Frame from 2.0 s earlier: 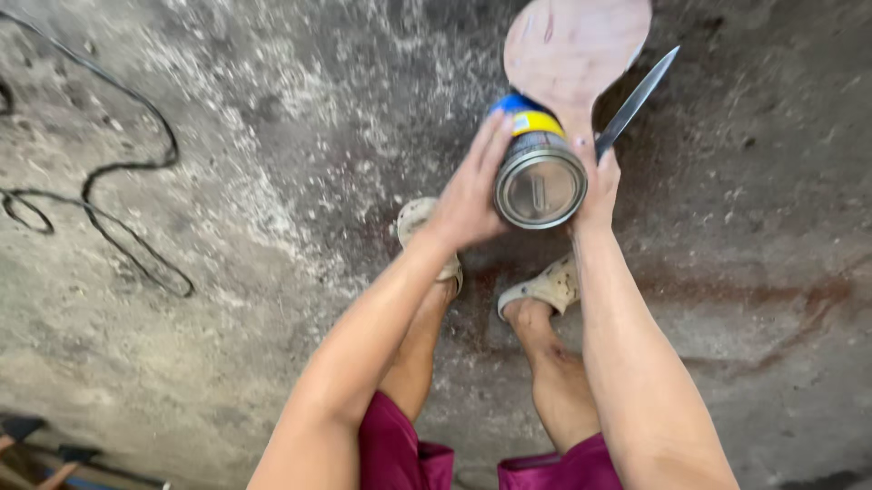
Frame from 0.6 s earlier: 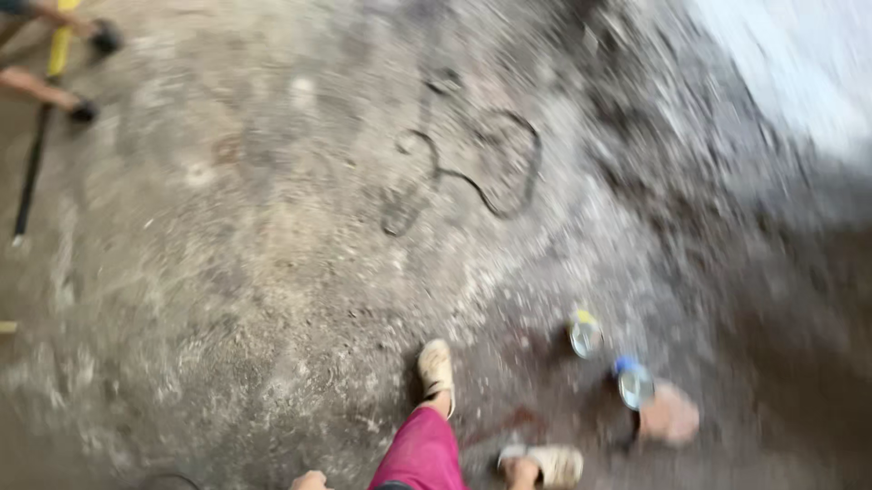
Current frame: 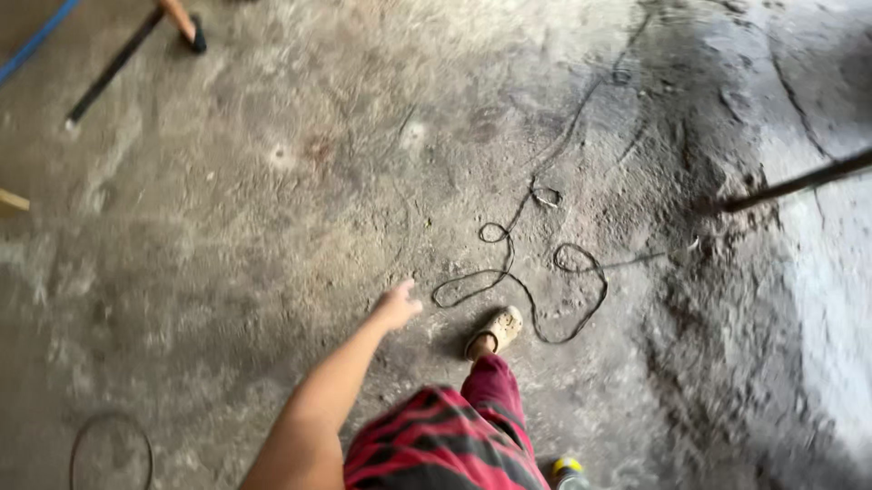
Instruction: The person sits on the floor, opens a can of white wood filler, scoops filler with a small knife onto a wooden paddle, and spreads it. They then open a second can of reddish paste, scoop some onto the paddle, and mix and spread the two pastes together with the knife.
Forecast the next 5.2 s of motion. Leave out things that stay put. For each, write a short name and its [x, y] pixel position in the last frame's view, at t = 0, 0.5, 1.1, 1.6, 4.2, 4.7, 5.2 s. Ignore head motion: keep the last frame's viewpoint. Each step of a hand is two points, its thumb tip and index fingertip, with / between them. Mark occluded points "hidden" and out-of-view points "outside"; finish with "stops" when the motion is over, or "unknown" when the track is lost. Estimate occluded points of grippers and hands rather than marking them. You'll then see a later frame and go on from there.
long rectangular wooden frame: hidden outside outside outside [495, 96] [466, 449] outside
left hand: [421, 306]/[413, 281] [391, 260]/[369, 250] outside outside outside [544, 148]/[564, 134] [493, 412]/[514, 387]
right hand: [587, 432]/[585, 429] [632, 215]/[630, 214] [632, 32]/[627, 48] outside outside outside outside

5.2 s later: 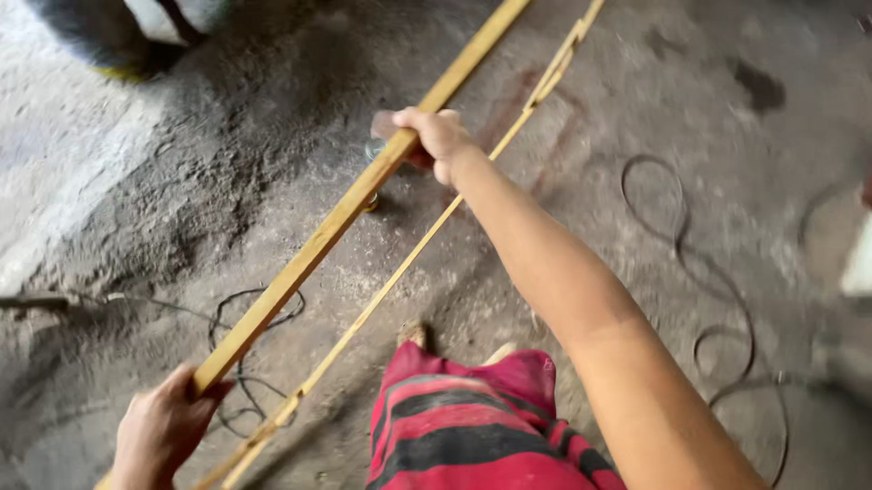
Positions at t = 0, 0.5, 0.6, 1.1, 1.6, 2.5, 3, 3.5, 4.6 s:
long rectangular wooden frame: [381, 218] [475, 217] [479, 221] [517, 263] [498, 282] [576, 282] [454, 278] stops
left hand: [230, 384]/[199, 391] [464, 335]/[459, 337] [490, 351]/[485, 350] [548, 391]/[544, 386] [563, 396]/[553, 393] [543, 362]/[541, 366] [671, 396]/[659, 398] [687, 417]/[670, 416] [570, 398]/[555, 403]
right hand: [394, 107]/[397, 121] [560, 133]/[561, 136] [576, 157]/[577, 155] [632, 235]/[622, 243] [699, 335]/[694, 330] [728, 355]/[712, 350] [734, 333]/[719, 332] [701, 260]/[689, 253] [570, 238]/[561, 229]

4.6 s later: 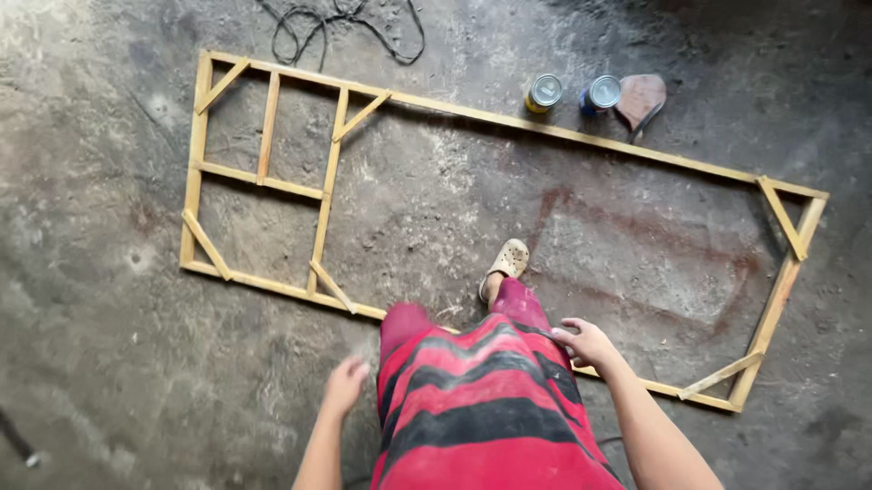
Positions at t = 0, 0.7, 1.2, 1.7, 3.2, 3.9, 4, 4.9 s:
small yellow filler can: [542, 94] [542, 94] [542, 94] [542, 94] [553, 159] [561, 171] [563, 169] [550, 170]
small black-handled knife: [646, 120] [646, 120] hidden hidden [591, 218] [582, 224] [579, 225] [578, 208]
small round metal can lid: [546, 90] [546, 90] [546, 90] [546, 90] [548, 156] [555, 172] [558, 169] [522, 154]
left hand: [376, 356]/[371, 342] [428, 214]/[422, 216] [515, 144]/[515, 108] [501, 153]/[501, 118] [539, 173]/[561, 153] [545, 188]/[567, 173] [550, 187]/[569, 167] [529, 181]/[544, 150]
right hand: [549, 336]/[560, 326] [596, 260]/[594, 261] unknown

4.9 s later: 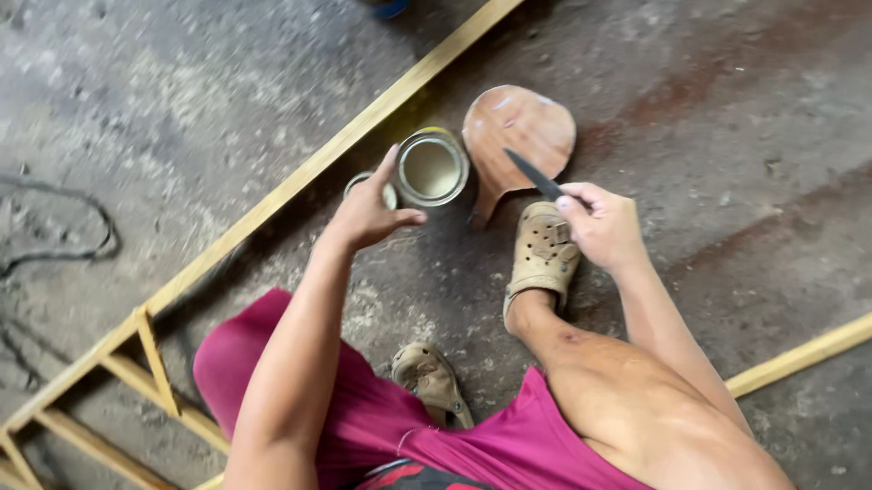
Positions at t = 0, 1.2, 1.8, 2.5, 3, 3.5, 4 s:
small yellow filler can: [431, 166] [468, 171] [464, 173] [435, 174] stops
small black-handled knife: [538, 178] [511, 186] [497, 207] [489, 194] [479, 190] [470, 197] [477, 199]
left hand: [420, 221]/[390, 146] [477, 235]/[482, 152] [473, 233]/[468, 153] [450, 220]/[405, 145] stops
right hand: [562, 201]/[556, 192] [525, 202]/[535, 208] [502, 212]/[506, 207] [496, 220]/[502, 201] [495, 221]/[486, 207] [498, 220]/[490, 224] [497, 221]/[489, 217]

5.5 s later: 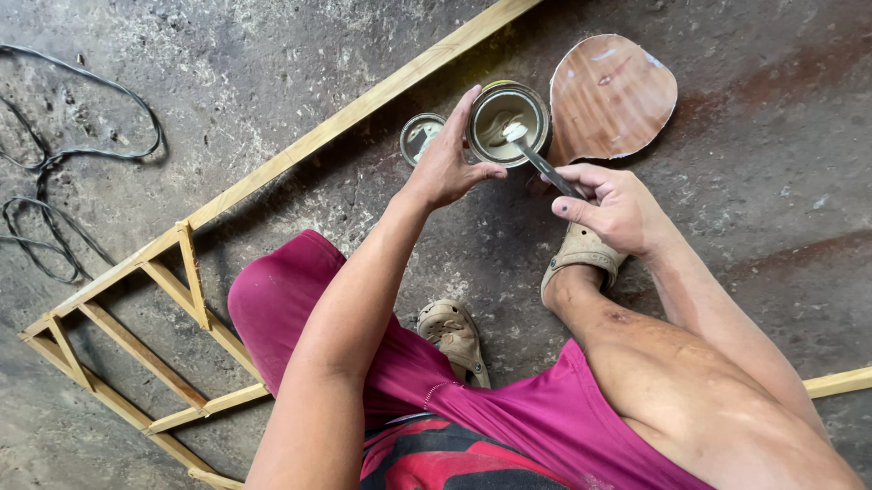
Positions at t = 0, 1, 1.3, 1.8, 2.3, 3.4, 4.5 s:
small yellow filler can: [507, 124] [506, 113] [507, 116] [502, 120] [501, 121] [503, 122] [542, 134]
small black-handled knife: [544, 166] [568, 144] [563, 152] [620, 141] [617, 130] [632, 128] hidden
left hand: [510, 181]/[475, 85] [509, 153]/[482, 58] [511, 167]/[481, 74] [504, 175]/[472, 83] [501, 178]/[469, 85] [504, 179]/[470, 86] [523, 206]/[561, 129]
right hand: [559, 207]/[546, 184] [568, 159]/[555, 137] [582, 180]/[568, 170] [631, 165]/[627, 153] [635, 169]/[632, 139] [657, 169]/[658, 134] [597, 196]/[597, 186]

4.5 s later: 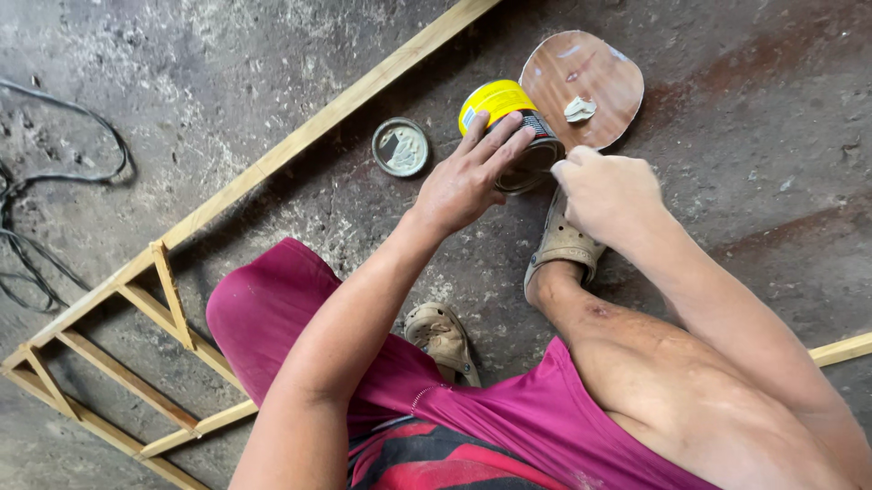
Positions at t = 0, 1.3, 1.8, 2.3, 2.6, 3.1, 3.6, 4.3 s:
small yellow filler can: [511, 133] [507, 133] [506, 131] [489, 123] [478, 118] stops
small black-handled knife: hidden [550, 167] [526, 180] [531, 166] [531, 152] [526, 138] [522, 139] [527, 157]
left hand: [499, 206]/[529, 128] [496, 202]/[520, 121] [495, 202]/[516, 118] [483, 182]/[469, 84] [476, 177]/[448, 74] stops
right hand: [570, 192]/[569, 182] [573, 187]/[579, 182] [545, 184]/[541, 193] [549, 188]/[547, 181] [535, 179]/[536, 157] [541, 162]/[524, 153] [536, 176]/[522, 158] [543, 191]/[527, 154]

